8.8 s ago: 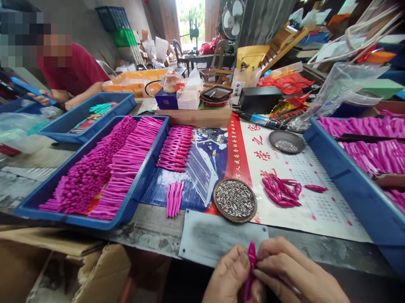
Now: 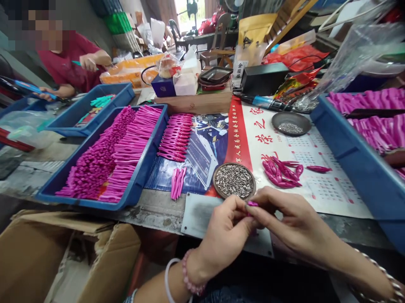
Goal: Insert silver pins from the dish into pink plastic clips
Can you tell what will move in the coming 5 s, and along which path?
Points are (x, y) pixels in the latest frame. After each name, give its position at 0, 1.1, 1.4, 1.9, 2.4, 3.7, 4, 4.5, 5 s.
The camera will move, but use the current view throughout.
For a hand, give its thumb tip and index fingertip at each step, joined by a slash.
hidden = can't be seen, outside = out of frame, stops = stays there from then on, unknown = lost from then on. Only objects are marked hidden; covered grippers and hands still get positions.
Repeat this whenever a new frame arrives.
pink plastic clip handle: (251, 205) (284, 244) (276, 247) (262, 248) (252, 247) (259, 254) (259, 253) (261, 255) (259, 258)
pink plastic clip handle: (254, 205) (289, 243) (281, 247) (269, 250) (259, 246) (266, 254) (266, 251) (268, 255) (267, 257)
pointed magenta clip head: hidden hidden hidden hidden (311, 191) (266, 231) (267, 221) (270, 233) (266, 242)
left hand: (265, 218)/(254, 219) (283, 210)/(280, 221) (260, 208)/(279, 220) (263, 222)/(280, 241) (249, 223)/(266, 241) (260, 229)/(270, 248) (259, 230)/(273, 249) (261, 233)/(270, 251) (258, 234)/(272, 250)
right hand: (252, 208)/(253, 215) (273, 201)/(283, 214) (267, 206)/(274, 222) (299, 176)/(292, 173) (301, 192)/(299, 184) (268, 214)/(262, 226) (269, 206)/(272, 219) (263, 211)/(272, 224) (259, 221)/(268, 237)

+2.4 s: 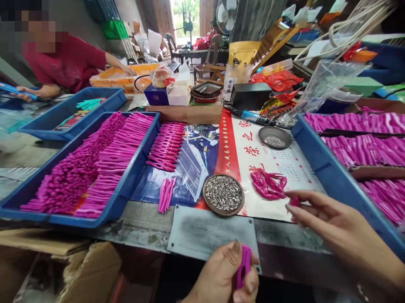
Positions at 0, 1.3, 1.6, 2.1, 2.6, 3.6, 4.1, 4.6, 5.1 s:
pink plastic clip handle: (241, 266) (248, 274) (248, 272) (250, 275) (248, 279) (213, 250) (193, 251) (208, 256) (219, 254)
pink plastic clip handle: (247, 265) (255, 273) (254, 270) (256, 274) (256, 277) (218, 246) (198, 248) (213, 252) (224, 250)
pointed magenta clip head: (294, 205) (254, 248) (255, 237) (258, 250) (255, 260) (218, 228) (198, 226) (212, 230) (223, 230)
left hand: (238, 239)/(254, 259) (248, 246)/(259, 266) (247, 247)/(261, 268) (250, 250)/(259, 269) (246, 251)/(261, 269) (211, 231)/(225, 241) (191, 230)/(206, 237) (204, 233)/(219, 240) (218, 234)/(231, 242)
right hand: (285, 206)/(283, 197) (256, 230)/(250, 242) (257, 221)/(260, 234) (251, 227)/(260, 240) (248, 238)/(256, 254) (214, 205)/(223, 223) (221, 192)/(223, 199) (224, 191)/(227, 198) (225, 194)/(225, 201)

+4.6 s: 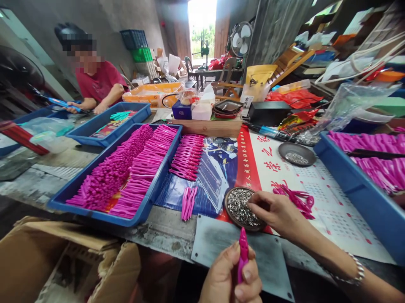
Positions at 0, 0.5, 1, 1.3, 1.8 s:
pink plastic clip handle: (241, 266) (252, 266) (249, 262) (254, 264) (255, 265)
pink plastic clip handle: (246, 263) (257, 263) (254, 259) (259, 261) (259, 260)
pointed magenta clip head: (244, 241) (254, 242) (251, 240) (256, 241) (256, 241)
small silver pin: hidden hidden (253, 211) (256, 214) (261, 241)
left hand: (236, 242)/(251, 252) (251, 245)/(263, 256) (245, 239)/(260, 253) (249, 238)/(264, 254) (251, 239)/(260, 261)
right hand: (250, 203)/(253, 210) (250, 207)/(249, 214) (253, 209)/(255, 215) (256, 210)/(258, 218) (268, 243)/(268, 251)

